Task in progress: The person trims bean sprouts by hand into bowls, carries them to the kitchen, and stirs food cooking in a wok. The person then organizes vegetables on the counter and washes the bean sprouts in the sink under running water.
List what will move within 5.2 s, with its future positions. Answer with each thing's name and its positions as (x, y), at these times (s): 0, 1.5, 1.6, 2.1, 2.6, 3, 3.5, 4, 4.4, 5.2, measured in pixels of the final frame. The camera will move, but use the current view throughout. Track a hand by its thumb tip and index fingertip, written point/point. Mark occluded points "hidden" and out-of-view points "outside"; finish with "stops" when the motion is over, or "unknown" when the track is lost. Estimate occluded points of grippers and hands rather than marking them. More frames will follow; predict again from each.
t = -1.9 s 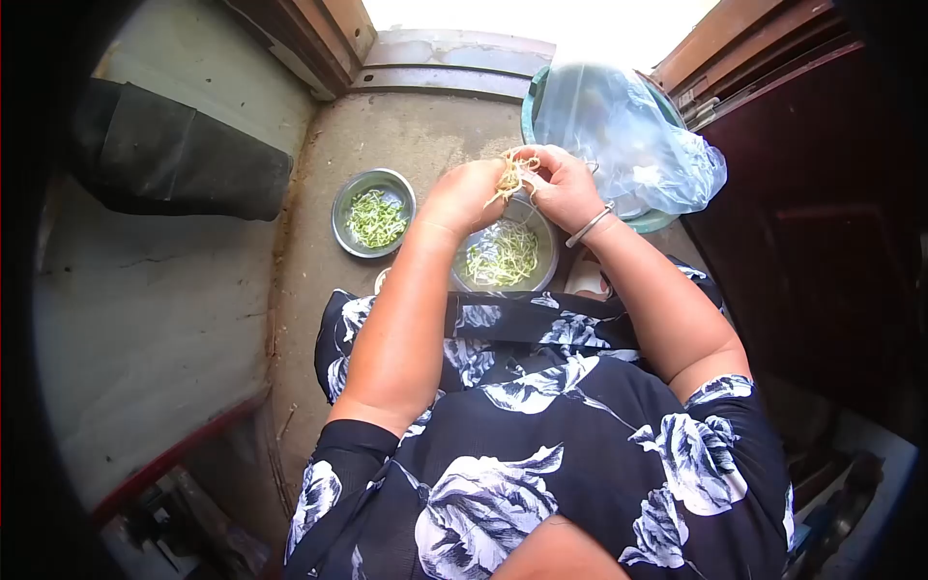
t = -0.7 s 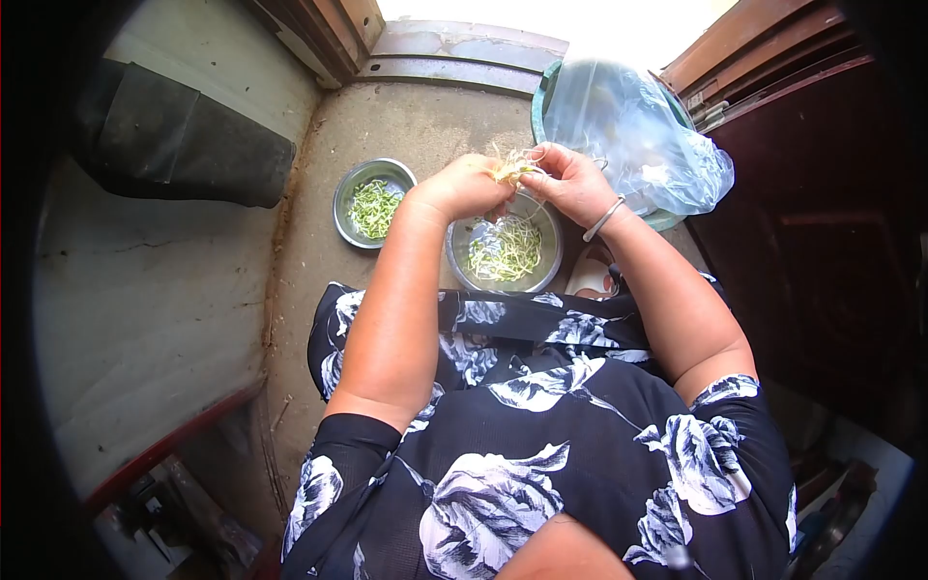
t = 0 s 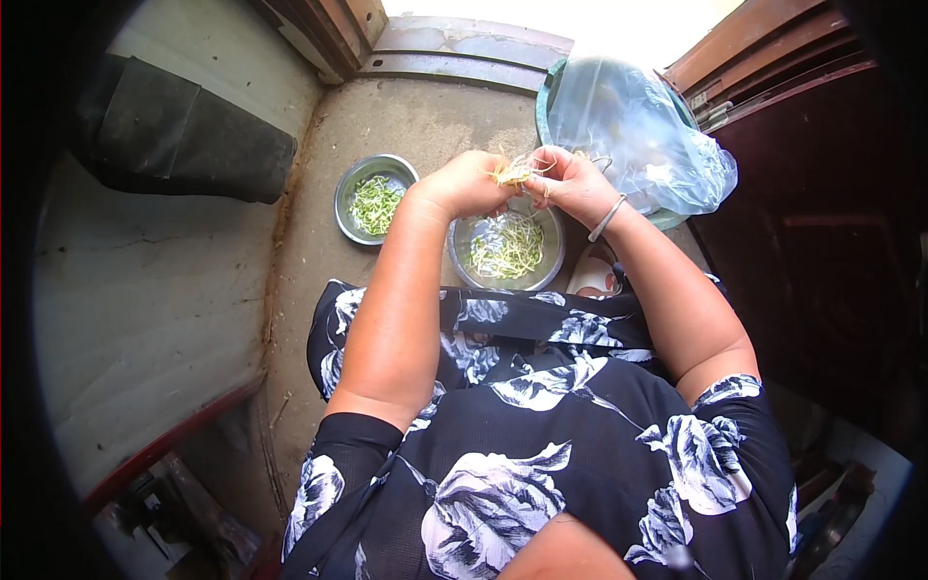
bunch of bean sprouts: (515, 171) (513, 147) (513, 146) (521, 159) (517, 178) (516, 177) (515, 183) (510, 184) (512, 185) (520, 192)
left hand: (516, 189)/(513, 197) (524, 163)/(517, 167) (522, 160)/(516, 163) (517, 167)/(517, 170) (507, 193)/(505, 189) (503, 190)/(500, 194) (505, 196)/(502, 203) (504, 199)/(501, 207) (504, 207)/(504, 210) (509, 209)/(506, 210)

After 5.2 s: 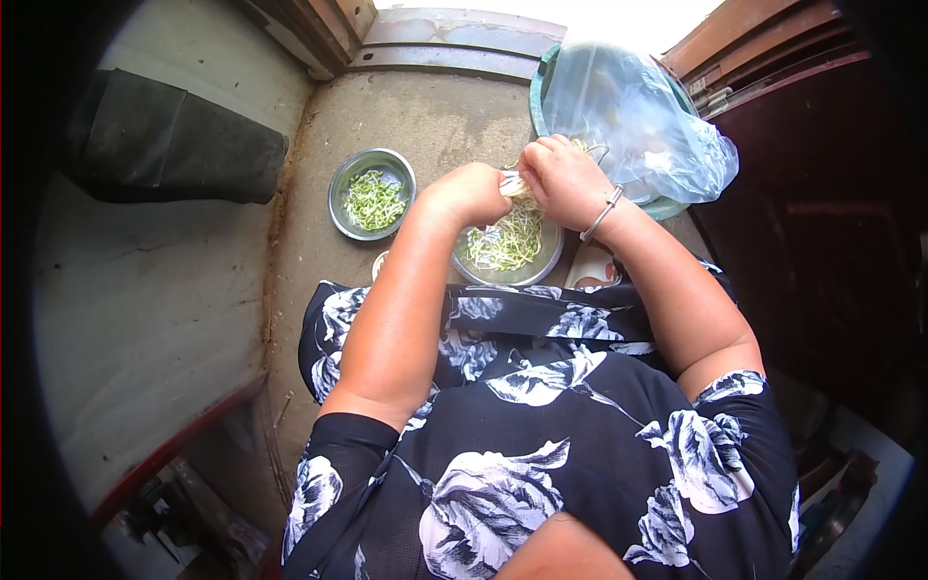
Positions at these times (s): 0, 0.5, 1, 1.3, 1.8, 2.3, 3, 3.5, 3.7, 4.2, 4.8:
bunch of bean sprouts: (512, 184) (506, 187) (517, 186) (521, 172) (515, 170) (503, 163) (435, 154) hidden hidden hidden hidden
left hand: (501, 203)/(499, 203) (500, 204)/(500, 208) (511, 198)/(509, 191) (509, 173)/(506, 169) (510, 177)/(503, 177) (498, 164)/(488, 167) (439, 165)/(434, 170) (371, 152)/(363, 156) (402, 148)/(393, 150) (432, 162)/(423, 156) (437, 166)/(428, 159)
right hand: (528, 175)/(531, 168) (518, 202)/(511, 185) (518, 190)/(521, 189) (524, 164)/(515, 178) (517, 174)/(509, 185) (521, 168)/(519, 179) (582, 129)/(589, 126) (571, 135)/(573, 129) (495, 220)/(471, 218) outside (393, 420)/(345, 436)

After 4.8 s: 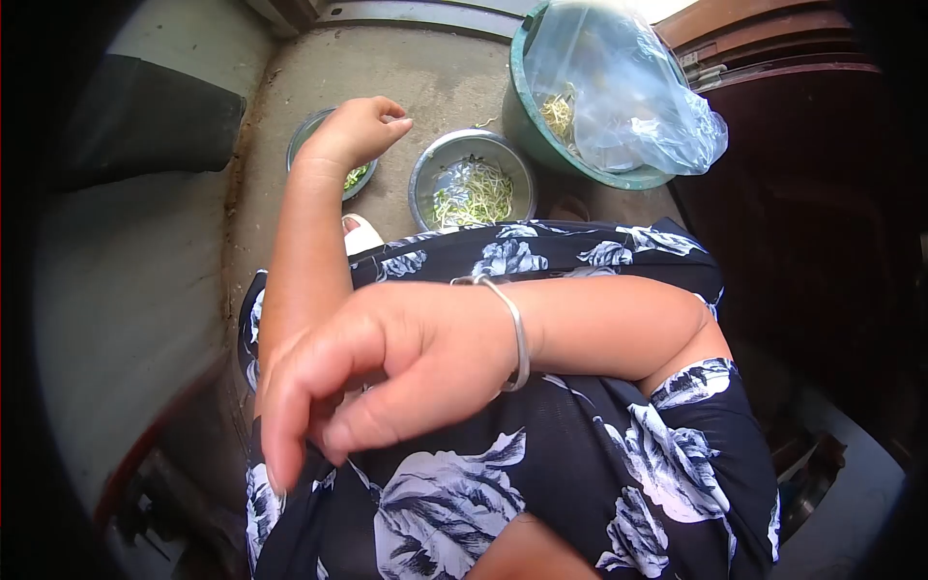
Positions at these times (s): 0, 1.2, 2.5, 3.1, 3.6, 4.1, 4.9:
bunch of bean sprouts: hidden hidden hidden (484, 188) (482, 163) (494, 154) (498, 142)
left hand: (405, 124)/(395, 116) (399, 124)/(390, 115) (398, 148)/(391, 140) (428, 133)/(421, 121) (440, 149)/(450, 128) (459, 161)/(451, 152) (473, 129)/(474, 122)
right hand: (353, 452)/(298, 478) (412, 277)/(414, 272) (488, 221)/(481, 215) (488, 196)/(480, 180) (493, 173)/(488, 167) (503, 175)/(486, 155) (505, 159)/(491, 150)

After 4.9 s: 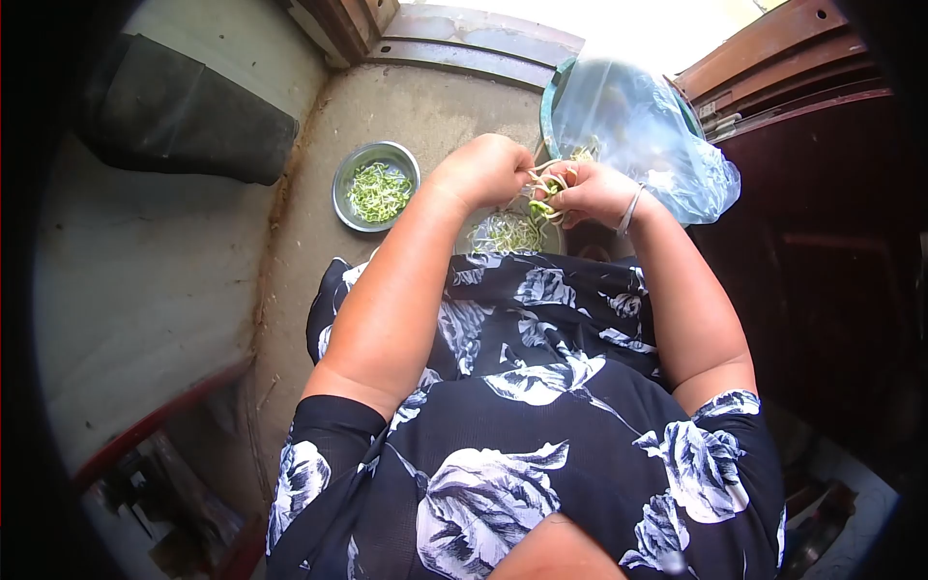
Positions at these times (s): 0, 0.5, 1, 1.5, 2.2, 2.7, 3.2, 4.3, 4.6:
bunch of bean sprouts: (542, 191) (538, 181) (546, 193) (553, 195) (551, 189) (541, 179) (542, 187) (532, 184) (531, 174)
left hand: (522, 179)/(522, 172) (523, 166)/(507, 172) (529, 189)/(545, 175) (535, 188)/(543, 177) (539, 182)/(542, 172) (541, 176)/(516, 193) (521, 184)/(522, 187) (512, 187)/(504, 194) (519, 174)/(499, 184)
right hand: (548, 206)/(536, 197) (542, 186)/(535, 185) (546, 190)/(539, 187) (549, 190)/(544, 192) (549, 179)/(548, 180) (540, 184)/(536, 176) (550, 177)/(538, 174) (548, 185)/(546, 179) (544, 186)/(539, 178)

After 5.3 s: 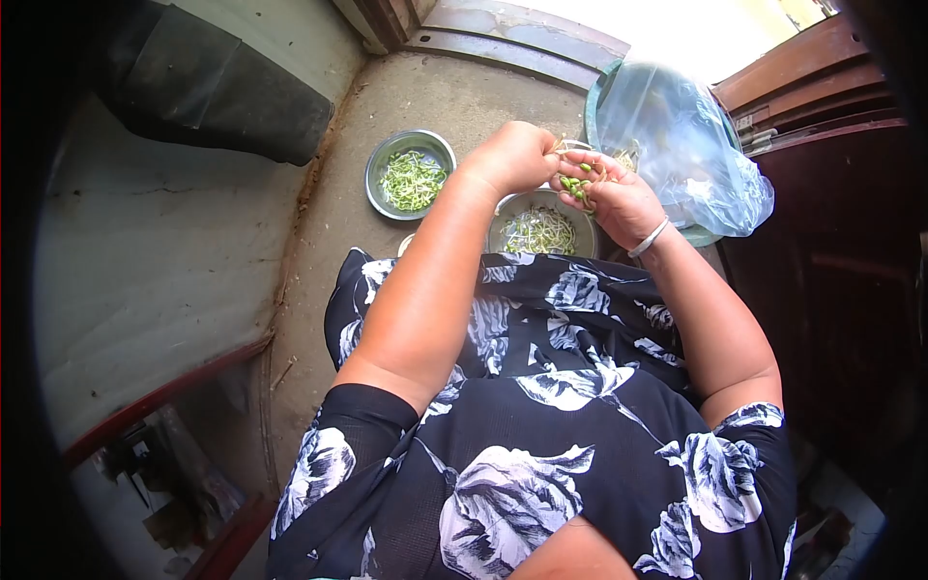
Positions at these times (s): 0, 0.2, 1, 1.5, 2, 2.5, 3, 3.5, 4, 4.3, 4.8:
bunch of bean sprouts: (571, 170) (565, 164) (563, 162) (563, 163) (559, 163) (577, 175) (570, 172) (572, 175) (557, 174) (539, 170) (507, 173)
left hand: (555, 159)/(543, 165) (544, 153)/(531, 163) (564, 182)/(554, 177) (561, 173)/(550, 167) (552, 173)/(550, 164) (582, 192)/(582, 187) (572, 192)/(567, 183) (573, 196)/(558, 196) (547, 194)/(536, 197) (525, 188)/(516, 193) (506, 189)/(496, 193)
right hand: (584, 188)/(564, 156) (586, 189)/(566, 156) (576, 201)/(563, 146) (581, 185)/(570, 146) (573, 194)/(561, 152) (589, 176)/(570, 146) (581, 177)/(564, 151) (592, 174)/(576, 143) (586, 182)/(571, 159) (553, 253)/(553, 252) (557, 277)/(555, 269)

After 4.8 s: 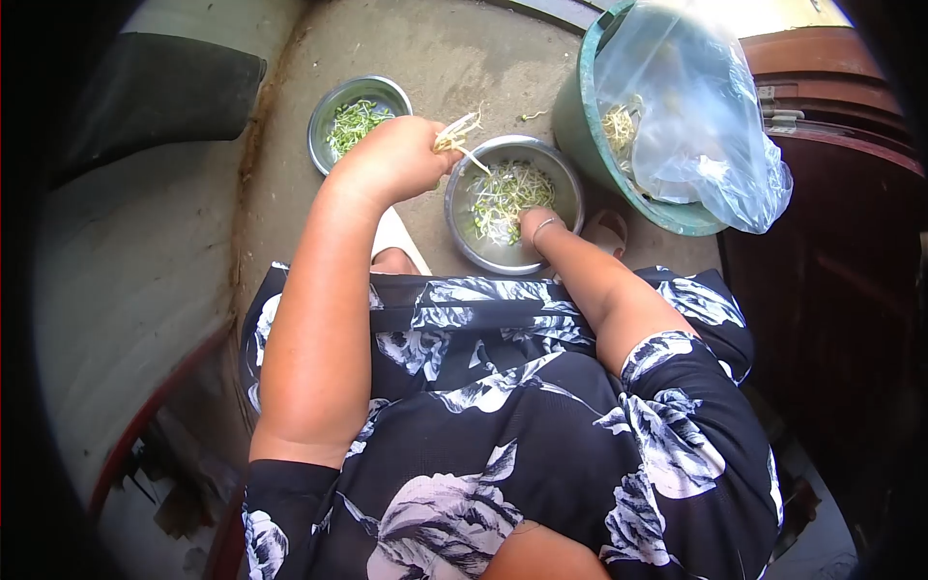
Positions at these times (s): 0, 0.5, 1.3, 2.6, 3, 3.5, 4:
bunch of bean sprouts: (454, 136) (455, 137) (466, 136) (530, 143) (507, 102) (457, 57) (559, 139)
small handful of bean sprouts: hidden hidden hidden (534, 170) (550, 157) (569, 145) hidden
left hand: (452, 159)/(440, 163) (453, 161)/(451, 156) (462, 157)/(449, 155) (506, 188)/(502, 173) (488, 137)/(486, 136) (442, 91)/(446, 98) (547, 173)/(551, 149)
right hand: (529, 241)/(527, 229) (503, 233)/(496, 229) (516, 234)/(511, 226) (519, 197)/(521, 182) (536, 182)/(540, 182) (557, 165)/(560, 167) (540, 176)/(547, 175)

